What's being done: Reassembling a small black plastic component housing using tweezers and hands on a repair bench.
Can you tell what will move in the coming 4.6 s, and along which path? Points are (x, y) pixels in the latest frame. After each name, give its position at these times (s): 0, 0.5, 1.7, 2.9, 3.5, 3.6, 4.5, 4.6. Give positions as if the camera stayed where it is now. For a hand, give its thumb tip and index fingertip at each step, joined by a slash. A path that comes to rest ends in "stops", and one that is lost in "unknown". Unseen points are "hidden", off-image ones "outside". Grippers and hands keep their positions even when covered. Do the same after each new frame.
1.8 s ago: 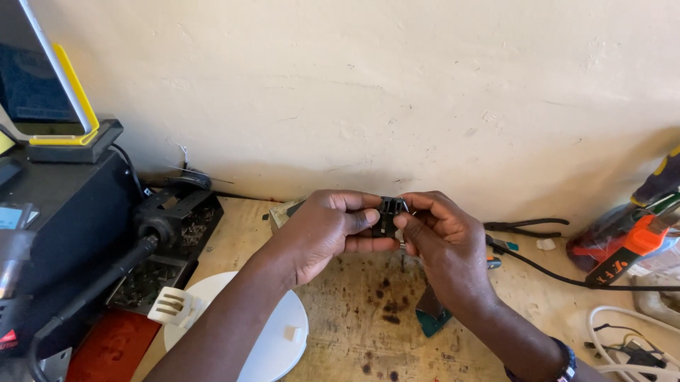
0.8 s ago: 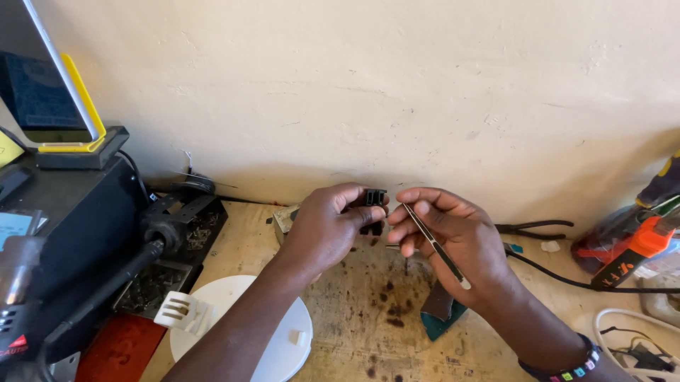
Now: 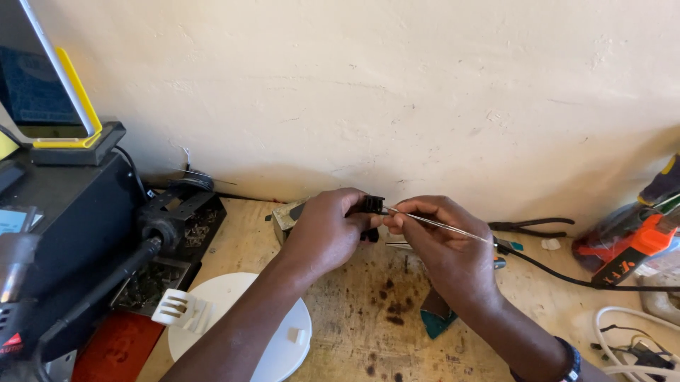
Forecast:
small black plastic housing: (371, 210) (370, 212) (371, 214) (373, 216) (374, 218) (375, 218) (385, 211) (386, 211)
metal tweezers with black grip: (439, 225) (433, 235) (429, 239) (427, 240) (427, 240) (427, 240) (414, 277) (414, 279)
right hand: (393, 219)/(397, 206) (387, 222)/(390, 214) (391, 226)/(389, 217) (390, 228)/(386, 219) (388, 228)/(385, 218) (387, 228)/(385, 220) (388, 240)/(393, 240) (387, 239)/(395, 245)

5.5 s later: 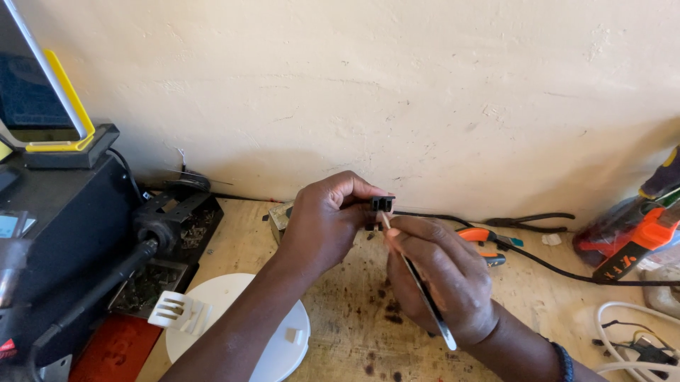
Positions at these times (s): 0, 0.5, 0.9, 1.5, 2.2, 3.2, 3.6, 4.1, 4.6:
small black plastic housing: (380, 207) (381, 211) (385, 201) (373, 202) (370, 208) (371, 212) (374, 217) (375, 218) (379, 223)
metal tweezers with black grip: (419, 282) (442, 231) (426, 241) (445, 208) (447, 199) (444, 212) (437, 222) (434, 235) (430, 248)
left hand: (381, 210)/(389, 200) (385, 213)/(376, 201) (380, 207)/(390, 196) (370, 191)/(385, 185) (368, 193)/(385, 185) (373, 194)/(389, 206) (382, 198)/(388, 191) (380, 201)/(387, 192) (387, 205)/(395, 197)
right hand: (390, 243)/(393, 237) (396, 222)/(391, 205) (389, 225)/(388, 193) (419, 208)/(409, 200) (414, 205)/(406, 198) (400, 221)/(402, 213) (397, 221)/(398, 215) (397, 224)/(392, 219) (394, 239)/(388, 240)

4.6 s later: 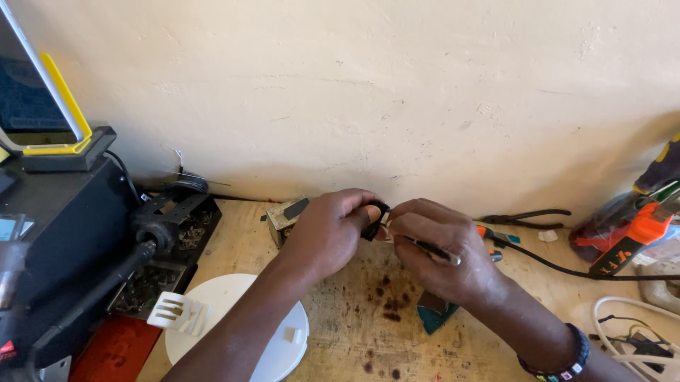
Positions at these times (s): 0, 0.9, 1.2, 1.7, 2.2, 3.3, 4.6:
small black plastic housing: (374, 221) (375, 216) (378, 221) (372, 216) (373, 213) (373, 209) (358, 200)
metal tweezers with black grip: (425, 245) (444, 226) (436, 236) (443, 224) (446, 215) (454, 199) (435, 189)
left hand: (381, 203)/(389, 195) (379, 199)/(391, 191) (383, 204)/(395, 195) (371, 197)/(383, 188) (369, 197)/(386, 181) (371, 196)/(387, 183) (355, 173)/(380, 184)
right hand: (389, 237)/(383, 237) (400, 222)/(400, 218) (398, 227)/(392, 227) (393, 223)/(399, 217) (398, 219)/(405, 208) (413, 206)/(413, 192) (387, 184)/(391, 178)

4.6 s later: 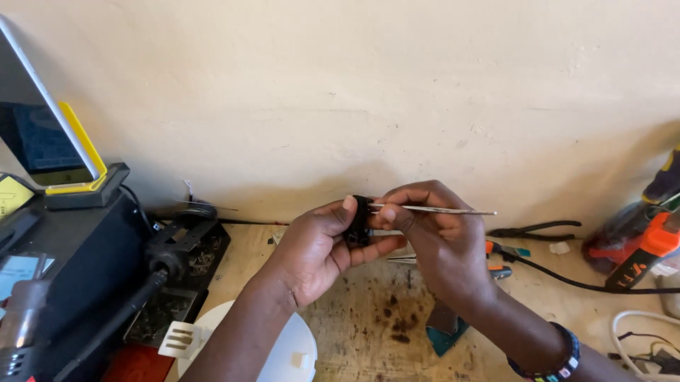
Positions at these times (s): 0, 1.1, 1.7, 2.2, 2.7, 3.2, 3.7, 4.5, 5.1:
small black plastic housing: (359, 221) (362, 224) (359, 223) (362, 224) (368, 230) (368, 206) (354, 207) (358, 210) (359, 216)
metal tweezers with black grip: (433, 209) (422, 227) (427, 216) (426, 220) (418, 237) (448, 187) (433, 208) (409, 257) (399, 260)
left hand: (355, 195)/(381, 204) (357, 201)/(381, 203) (355, 201)/(381, 204) (358, 201)/(384, 204) (367, 209)/(390, 213) (384, 228)/(376, 185) (380, 225)/(363, 184) (378, 228)/(374, 190) (377, 239)/(370, 195)
right hand: (385, 206)/(390, 200) (376, 221)/(375, 209) (379, 218)/(378, 211) (377, 218)/(379, 210) (378, 225)/(374, 217) (406, 195)/(404, 199) (383, 217)/(385, 202) (385, 233)/(367, 221) (379, 245)/(371, 226)

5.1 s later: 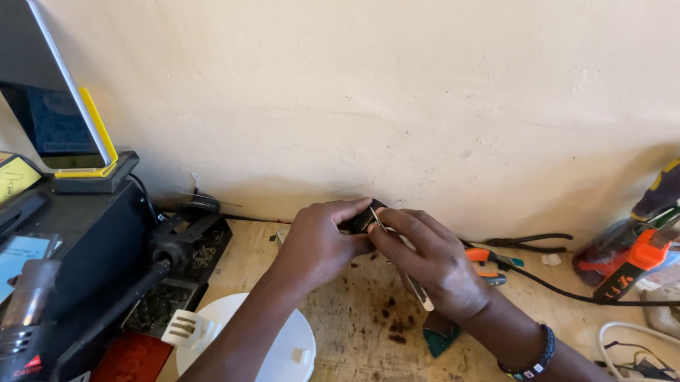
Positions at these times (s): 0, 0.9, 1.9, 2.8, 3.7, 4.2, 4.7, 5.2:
small black plastic housing: (363, 218) (380, 217) (382, 211) (378, 209) (373, 197) (374, 197) (378, 195) (390, 211)
metal tweezers with black grip: (402, 261) (455, 226) (468, 215) (468, 209) (462, 219) (467, 213) (467, 208) (462, 205)
left hand: (380, 240)/(374, 198) (399, 243)/(385, 199) (400, 242)/(388, 195) (394, 228)/(389, 191) (388, 218)/(369, 179) (391, 222)/(370, 180) (390, 227)/(365, 175) (383, 227)/(386, 215)
right hand: (383, 246)/(377, 227) (410, 199)/(404, 196) (403, 207)/(413, 188) (406, 221)/(416, 200) (393, 235)/(409, 215) (406, 227)/(416, 211) (416, 227)/(420, 212) (412, 227)/(415, 213)

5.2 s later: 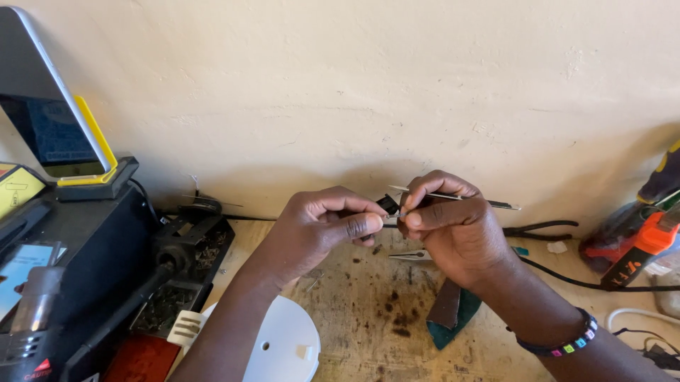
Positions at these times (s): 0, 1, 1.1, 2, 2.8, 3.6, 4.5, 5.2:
small black plastic housing: (387, 206) (359, 238) (359, 238) (379, 269) stops
metal tweezers with black grip: (457, 197) (408, 282) (404, 301) (406, 308) stops
teal and brown sandpaper piece: (452, 313) (452, 313) (452, 313) (429, 310) (385, 206) (381, 228) (377, 221) (377, 231)
small bent metal contact strip: (391, 216) (374, 231) (374, 232) hidden (388, 230) hidden hidden hidden
left hand: (378, 222)/(381, 210) (364, 233)/(368, 240) (364, 232)/(368, 241) (363, 247)/(363, 256) (369, 229)/(370, 230) (368, 231)/(369, 235) (369, 226)/(366, 230) (367, 236)/(366, 238)
right hand: (409, 221)/(411, 207) (408, 299)/(392, 275) (406, 289)/(381, 277) (443, 301)/(437, 289) (394, 218)/(381, 175) (384, 236)/(381, 203) (394, 234)/(380, 197) (387, 241)/(377, 209)

